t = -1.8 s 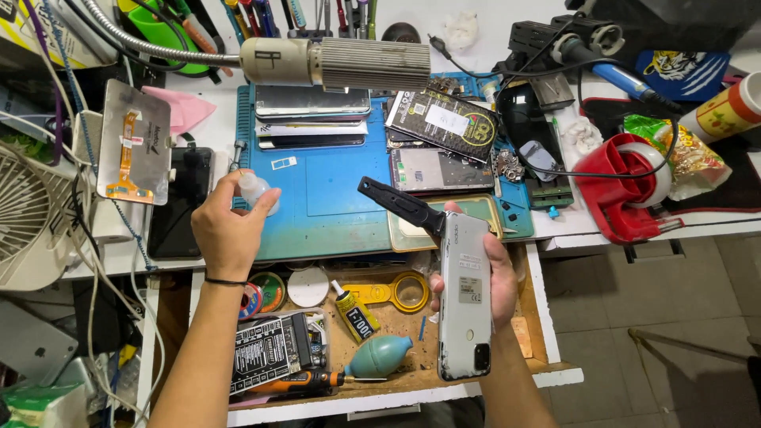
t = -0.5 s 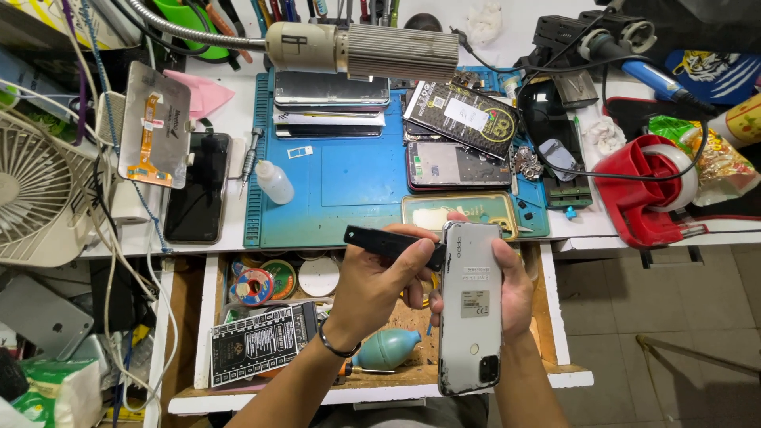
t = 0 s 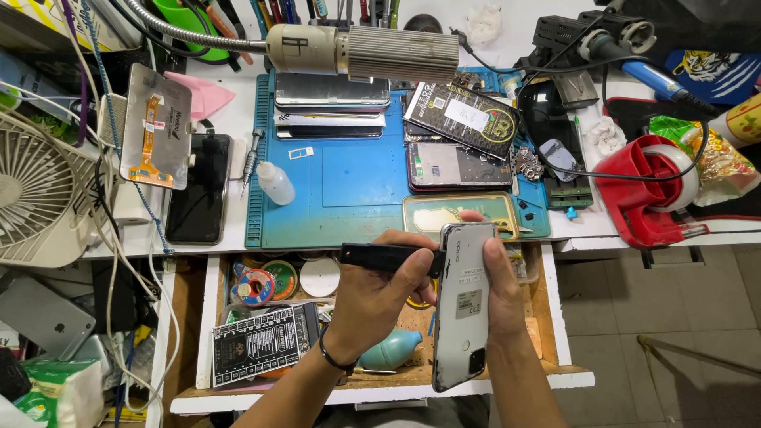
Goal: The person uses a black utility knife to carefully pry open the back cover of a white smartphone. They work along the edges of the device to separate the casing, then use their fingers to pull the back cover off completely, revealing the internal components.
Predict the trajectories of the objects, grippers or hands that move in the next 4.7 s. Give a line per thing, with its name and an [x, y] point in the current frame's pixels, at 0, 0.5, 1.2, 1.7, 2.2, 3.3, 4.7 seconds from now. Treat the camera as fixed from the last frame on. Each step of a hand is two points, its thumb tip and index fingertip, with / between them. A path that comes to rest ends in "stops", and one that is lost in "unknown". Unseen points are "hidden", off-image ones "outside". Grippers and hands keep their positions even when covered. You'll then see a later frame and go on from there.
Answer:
white smartphone: [464, 306] [462, 306] [480, 277] [491, 263] [497, 260] [495, 262] [477, 297]
black utility knife: [390, 258] [424, 272] [449, 298] [436, 323] [435, 310] [418, 338] [341, 205]
left hand: [427, 256]/[436, 250] [459, 277]/[463, 268] [481, 300]/[488, 281] [467, 306]/[470, 289] [468, 299]/[477, 288] [456, 313]/[461, 305] [430, 285]/[434, 210]
right hand: [493, 240]/[463, 217] [488, 268]/[475, 232] [495, 264]/[493, 239] [499, 260]/[509, 219] [499, 268]/[509, 219] [523, 274]/[546, 227] [481, 332]/[476, 240]

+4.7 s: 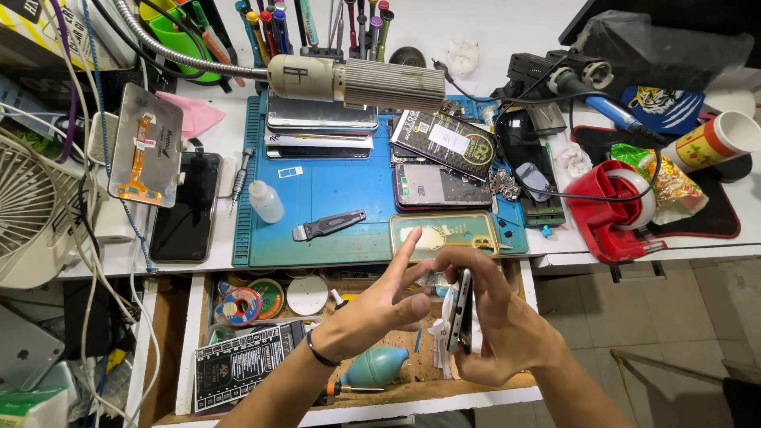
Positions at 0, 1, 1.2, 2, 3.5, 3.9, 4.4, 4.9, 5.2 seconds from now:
white smartphone: [460, 311] [464, 288] [441, 280] [425, 229] [440, 228] [432, 270] [437, 262] [442, 243] [436, 229]
left hand: [417, 299]/[418, 229] [461, 342]/[483, 299] [439, 312]/[470, 265] [391, 212]/[461, 222] [395, 228]/[468, 216] [376, 248]/[400, 209] [384, 252]/[457, 236] [374, 267]/[459, 290] [413, 299]/[397, 245]
right hand: [465, 346]/[459, 257] [449, 423]/[417, 415] [469, 326]/[447, 349] [472, 260]/[447, 248] [519, 245]/[481, 217] [501, 264]/[452, 233] [488, 259]/[429, 203] [468, 244]/[432, 198] [453, 233]/[429, 193]

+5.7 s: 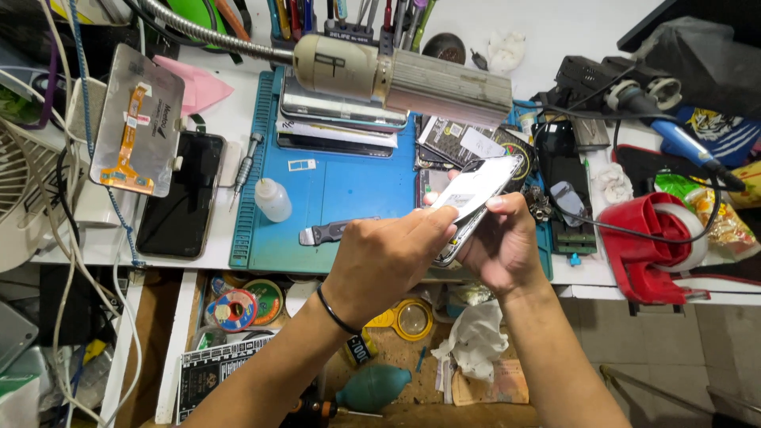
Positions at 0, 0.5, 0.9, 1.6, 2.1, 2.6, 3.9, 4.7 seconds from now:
white smartphone: [473, 204] [467, 175] [465, 177] [459, 251] [462, 283] [462, 281] [465, 399] [447, 324]
left hand: [447, 231]/[463, 213] [440, 181]/[443, 178] [443, 175]/[444, 178] [457, 327]/[439, 287] [475, 293]/[450, 297] [461, 297]/[447, 304] [421, 374]/[464, 369] [424, 337]/[403, 304]
right hand: [492, 208]/[454, 173] [488, 171]/[444, 146] [491, 176]/[446, 147] [479, 264]/[446, 206] [475, 309]/[453, 228] [447, 309]/[454, 233] [459, 366]/[398, 364] [467, 254]/[393, 279]

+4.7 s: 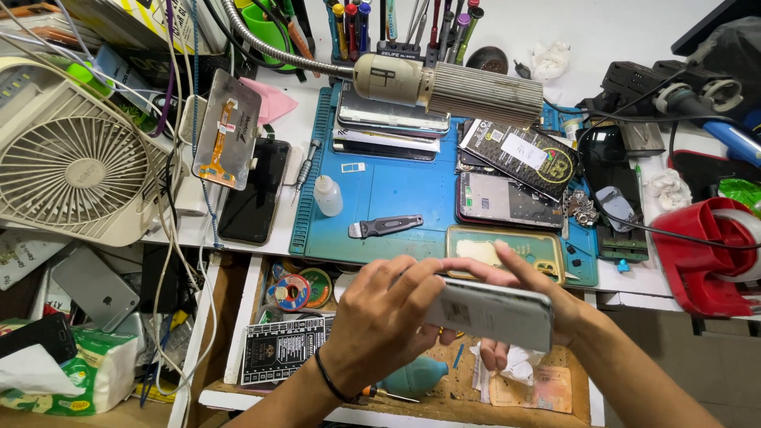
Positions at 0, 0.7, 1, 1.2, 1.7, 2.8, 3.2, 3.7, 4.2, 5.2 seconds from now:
white smartphone: [479, 309] [479, 266] [483, 265] [523, 252] [503, 210] [482, 239] [488, 241] [448, 204] [421, 201] [400, 213]
black utility knife: [386, 225] [386, 225] [386, 225] [386, 225] [392, 222] [387, 284] [390, 287] [370, 270] [349, 264] [361, 271]
left hand: [457, 320]/[437, 284] [459, 267]/[466, 264] [456, 288]/[480, 270] [404, 246]/[404, 217] [391, 233]/[380, 226] [422, 275]/[417, 266] [427, 289]/[427, 277] [390, 262]/[395, 249] [360, 269]/[358, 251] [369, 268]/[382, 252]
right hand: [500, 245]/[430, 270] [505, 270]/[485, 262] [511, 270]/[515, 254] [550, 259]/[565, 226] [519, 205]/[583, 169] [489, 238]/[523, 199] [490, 243]/[527, 200] [431, 226]/[467, 154] [414, 230]/[426, 156] [385, 250]/[396, 166]

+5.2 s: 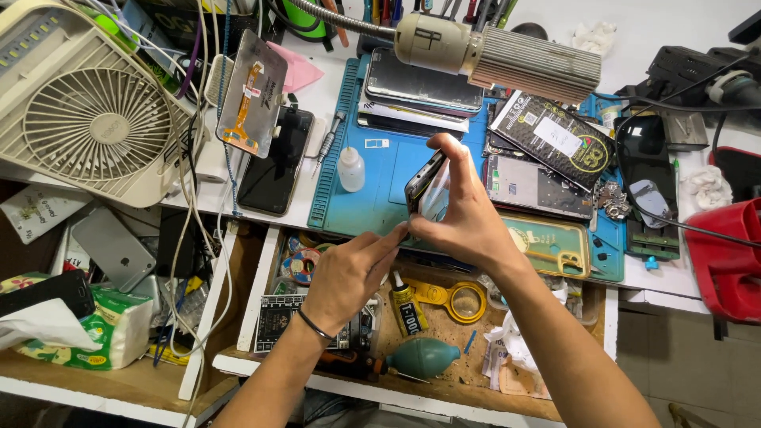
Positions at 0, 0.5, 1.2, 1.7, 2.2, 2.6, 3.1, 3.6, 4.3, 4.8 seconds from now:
white smartphone: [428, 190] [427, 195] [425, 188] [464, 171] [496, 225] [495, 245] [495, 245] [482, 254] [495, 272] [508, 293]
black utility knife: [383, 247] [389, 250] [397, 253] [406, 264] [449, 272] stops
left hand: [391, 246]/[405, 230] [395, 252]/[411, 229] [372, 217]/[344, 174] [416, 284]/[400, 262] [466, 285]/[453, 235] [471, 299]/[478, 260] [474, 302]/[470, 243] [462, 280]/[472, 250] [446, 267]/[516, 283] [465, 246]/[475, 222]
right hand: [409, 228]/[428, 141] [414, 228]/[427, 144] [415, 216]/[428, 129] [464, 165]/[503, 101] [505, 215]/[511, 169] [508, 221]/[503, 199] [502, 225]/[511, 181] [478, 229]/[499, 178] [607, 241]/[502, 192] [594, 240]/[483, 221]

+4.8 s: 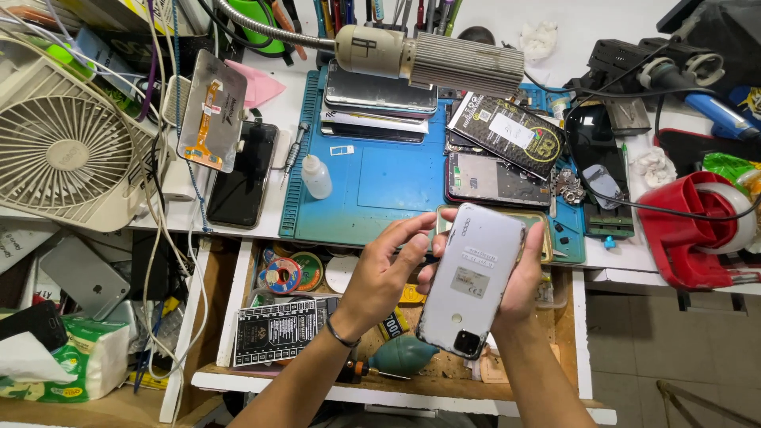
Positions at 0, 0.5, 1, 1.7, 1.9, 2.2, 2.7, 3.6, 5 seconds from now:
white smartphone: [471, 281] [470, 285] [475, 278] [505, 267] [505, 264] [507, 266] [500, 274] [481, 284] [499, 276]
black utility knife: [380, 256] [380, 256] [380, 256] [380, 256] [380, 256] [380, 256] [376, 258] [428, 261] [425, 289]
small translucent squeeze bottle: [315, 177] [315, 177] [315, 177] [316, 173] [338, 214] [325, 196] stops
left hand: [424, 239]/[435, 217] [435, 232]/[452, 211] [428, 228]/[435, 191] [335, 174]/[314, 150] [367, 227]/[346, 194] [349, 200]/[328, 174] [399, 270]/[382, 243] [428, 211]/[426, 197] [424, 294]/[436, 276]
right hand: [544, 223]/[442, 215] [535, 233]/[446, 224] [535, 221]/[451, 208] [551, 214]/[502, 196] [549, 210]/[503, 191] [553, 215]/[504, 196] [546, 224]/[493, 205] [544, 231]/[472, 215] [556, 226]/[494, 209]

